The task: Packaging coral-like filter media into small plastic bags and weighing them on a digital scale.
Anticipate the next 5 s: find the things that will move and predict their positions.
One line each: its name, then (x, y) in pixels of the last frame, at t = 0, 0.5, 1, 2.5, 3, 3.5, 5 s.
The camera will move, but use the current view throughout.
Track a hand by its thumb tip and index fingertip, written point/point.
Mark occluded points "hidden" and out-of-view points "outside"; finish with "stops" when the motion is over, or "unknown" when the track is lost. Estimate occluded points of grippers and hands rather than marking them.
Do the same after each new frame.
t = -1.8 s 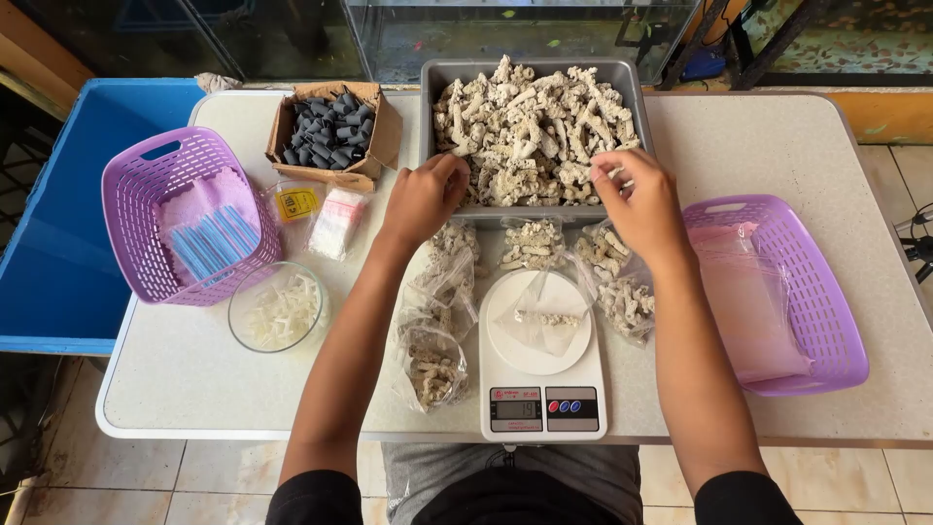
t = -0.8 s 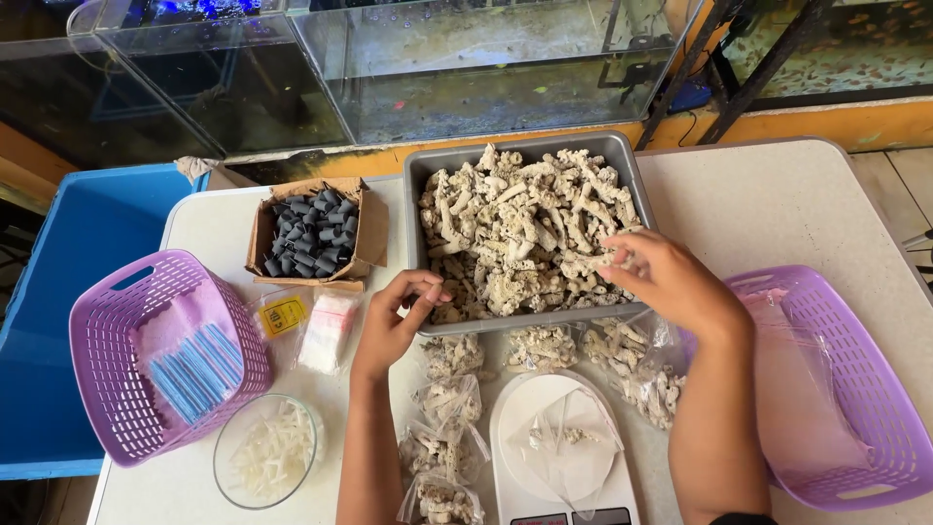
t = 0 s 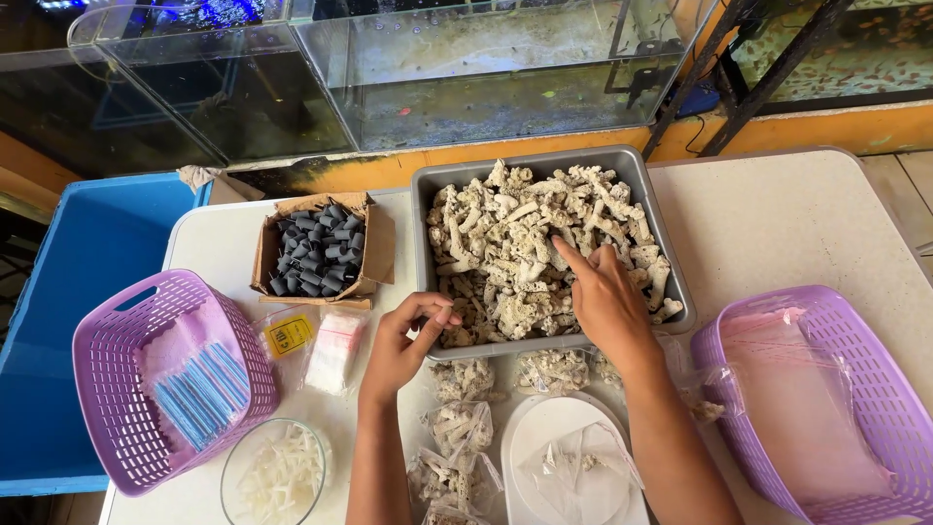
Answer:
small beige coral piece: hidden (594, 267) (592, 267) (577, 454) hidden hidden hidden
right hand: (585, 281)/(561, 244) (585, 265)/(589, 259) (581, 269)/(588, 260) (599, 487)/(596, 466) (602, 329)/(585, 321) (606, 314)/(589, 304) (589, 313)/(585, 305)

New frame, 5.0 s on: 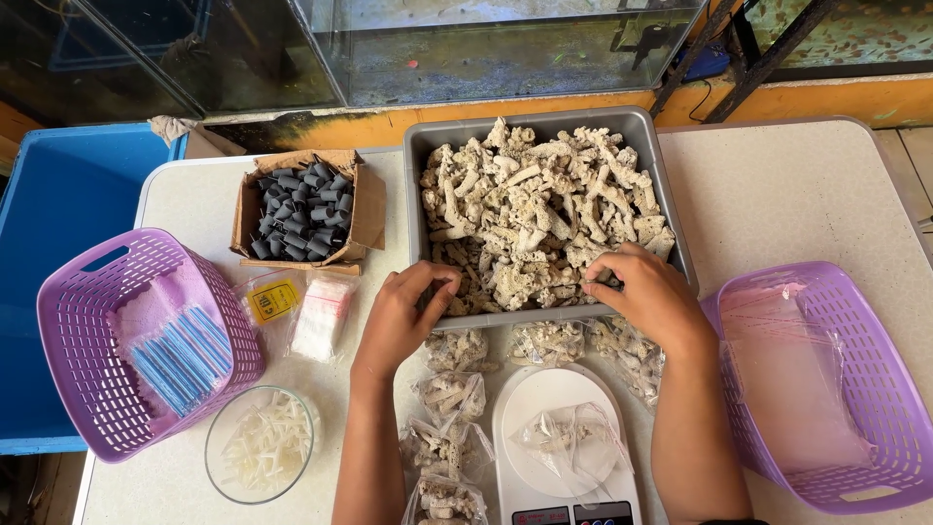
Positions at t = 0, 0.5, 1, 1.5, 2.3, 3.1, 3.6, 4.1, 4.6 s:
stubby beige coral piece: (595, 277) (595, 275) (609, 451) (587, 441) (575, 437) hidden hidden hidden hidden
slender cream coral piece: hidden hidden hidden hidden hidden (603, 276) (602, 277) (603, 275) (604, 321)
right hand: (593, 288)/(589, 280) (607, 280)/(601, 277) (643, 467)/(636, 462) (603, 462)/(609, 457) (588, 456)/(595, 449) (631, 276)/(628, 274) (624, 281)/(617, 281) (622, 279)/(618, 283) (626, 326)/(624, 328)

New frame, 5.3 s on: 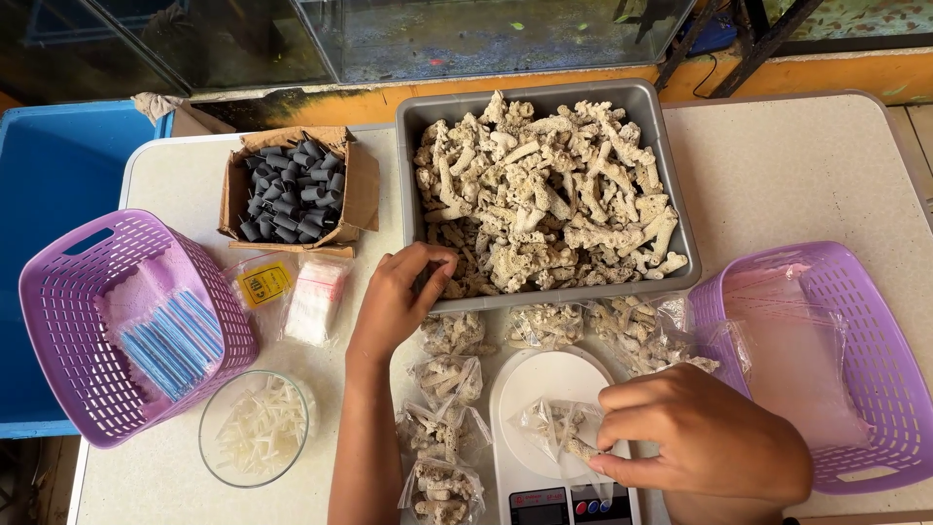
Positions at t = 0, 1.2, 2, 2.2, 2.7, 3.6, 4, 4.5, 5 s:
right hand: (590, 466)/(615, 458) (583, 431)/(605, 432) (582, 412)/(577, 389) (575, 411)/(589, 407) (598, 459)/(619, 449) (617, 257)/(606, 252) (595, 266)/(595, 267) stops

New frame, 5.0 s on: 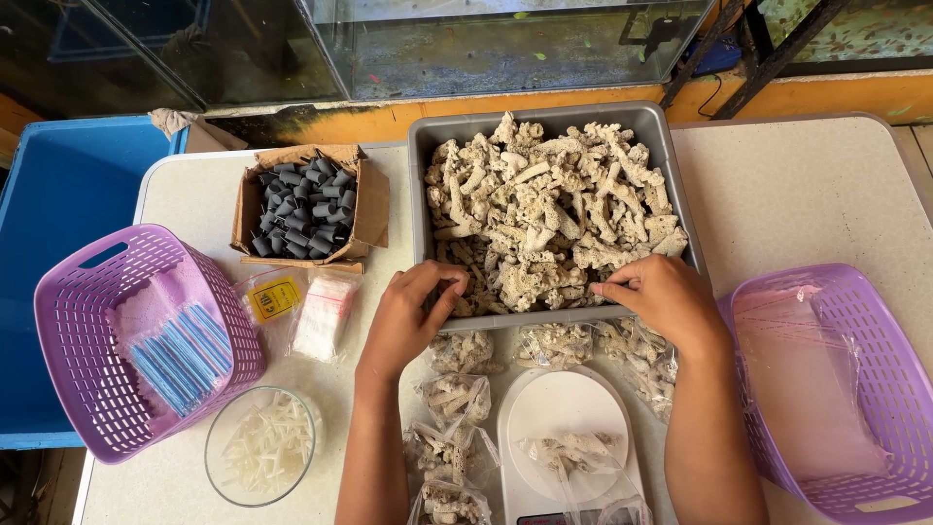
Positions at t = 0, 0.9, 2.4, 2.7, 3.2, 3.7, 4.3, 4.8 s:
small clear plastic bag: (576, 459) (576, 459) (589, 481) (584, 476) (581, 466) (579, 461) (579, 469) (576, 478)
knobbly cream coral stick: hidden (600, 286) (695, 507) outside (598, 511) (611, 518) outside hidden
left hand: (464, 287)/(465, 285) (464, 286)/(465, 285) outside/(567, 514) outside outside outside/(552, 509) outside/(557, 493) outside/(574, 502)
right hand: (603, 283)/(606, 287) (606, 288)/(603, 287) (727, 515)/(723, 503) outside (607, 522)/(617, 505) outside/(639, 510) outside outside

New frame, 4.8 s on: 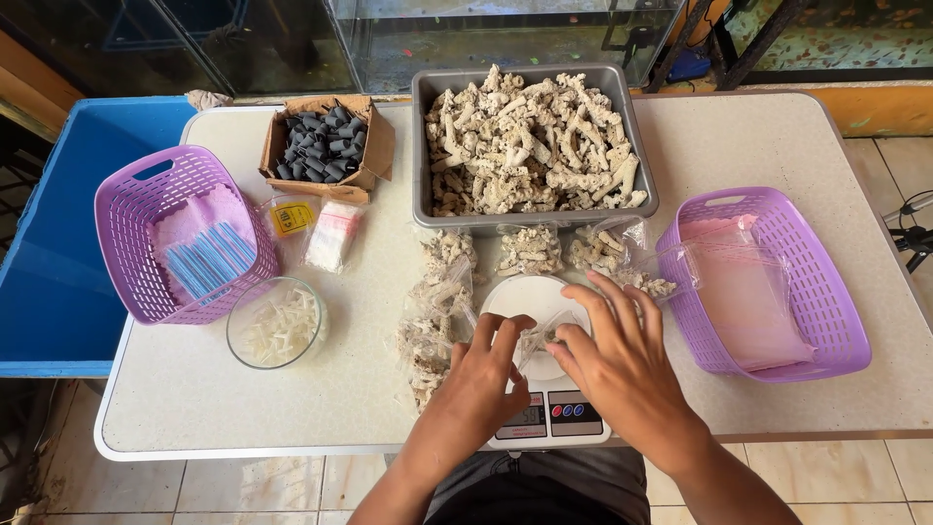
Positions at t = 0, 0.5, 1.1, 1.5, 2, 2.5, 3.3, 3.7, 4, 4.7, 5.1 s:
small clear plastic bag: (539, 340) (536, 332) (537, 329) (543, 322) (539, 312) stops
rough white coral branch: hidden hidden hidden hidden hidden hidden hidden hidden hidden (607, 151) (619, 221)
left hand: (507, 379)/(531, 325) (508, 381)/(532, 322) (516, 366)/(530, 322) (514, 358)/(527, 316) (517, 344)/(517, 302) (482, 306)/(479, 284) (433, 189)/(429, 178) (425, 189)/(424, 185) (425, 191)/(424, 187) (425, 193)/(423, 187) (427, 198)/(424, 184)
right hand: (550, 344)/(569, 335) (558, 340)/(572, 322) (549, 336)/(546, 311) (576, 317)/(562, 294) (574, 315)/(558, 291) (615, 245)/(614, 221) (602, 171)/(598, 159) (585, 163)/(587, 158) (578, 171)/(585, 168) (598, 158)/(608, 164) (651, 191)/(661, 219)

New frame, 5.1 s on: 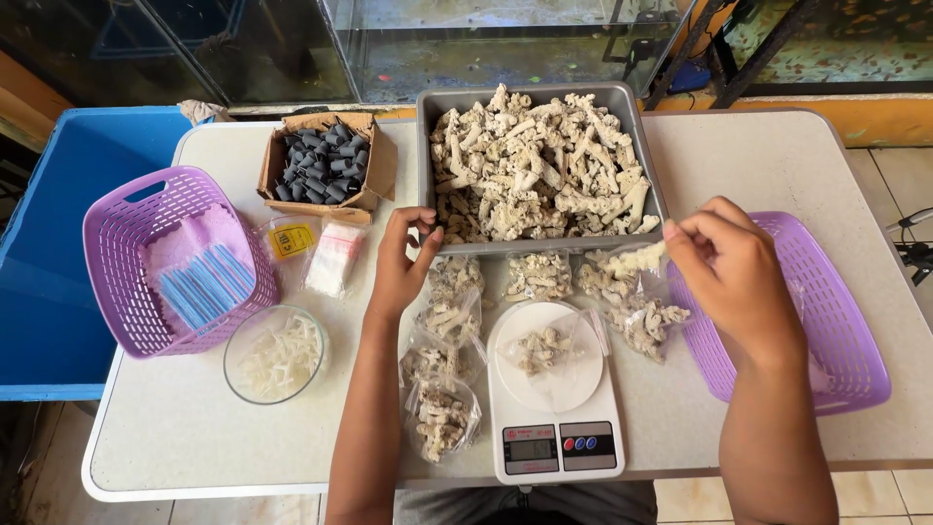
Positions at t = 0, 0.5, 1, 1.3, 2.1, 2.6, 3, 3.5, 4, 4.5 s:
rough white coral branch: (637, 260) (595, 351) (570, 348) (546, 354) hidden hidden hidden hidden hidden hidden
left hand: (437, 231)/(434, 217) (516, 347)/(511, 312) (538, 366)/(534, 357) (526, 359)/(522, 356) (526, 357)/(523, 354) (527, 354)/(522, 352) (537, 370)/(526, 355) (473, 306)/(469, 296) (431, 270)/(430, 246) (425, 270)/(429, 247)
right hand: (670, 231)/(681, 258) (625, 328)/(631, 342) (592, 336)/(603, 342) (551, 346)/(566, 351) (581, 351)/(583, 312) (597, 357)/(575, 336) (612, 351)/(597, 333) (641, 235)/(634, 222) (608, 188)/(603, 177) (603, 187)/(603, 180)

